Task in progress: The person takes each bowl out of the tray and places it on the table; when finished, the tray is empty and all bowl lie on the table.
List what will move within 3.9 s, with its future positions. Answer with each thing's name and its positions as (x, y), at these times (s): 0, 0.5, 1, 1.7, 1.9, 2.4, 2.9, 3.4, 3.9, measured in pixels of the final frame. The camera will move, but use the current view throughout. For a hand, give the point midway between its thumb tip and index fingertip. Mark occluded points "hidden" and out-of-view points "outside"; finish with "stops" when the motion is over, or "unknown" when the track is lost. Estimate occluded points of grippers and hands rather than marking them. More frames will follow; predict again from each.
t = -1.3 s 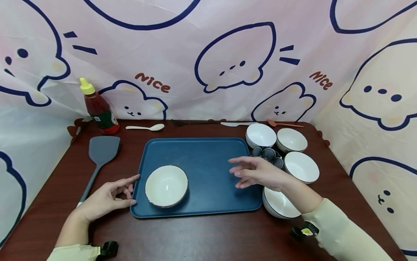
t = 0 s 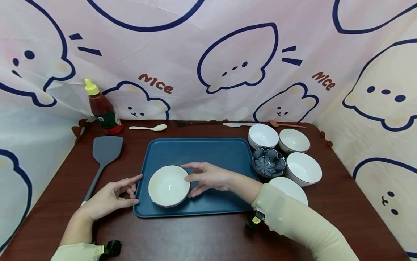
cream ceramic bowl with brown rim: (169, 186) (170, 185) (185, 180) (223, 180) (237, 181) (277, 189) (311, 192) (329, 197) hidden
right hand: (179, 173) (178, 174) (193, 169) (231, 170) (245, 170) (282, 175) (313, 179) (330, 184) unknown

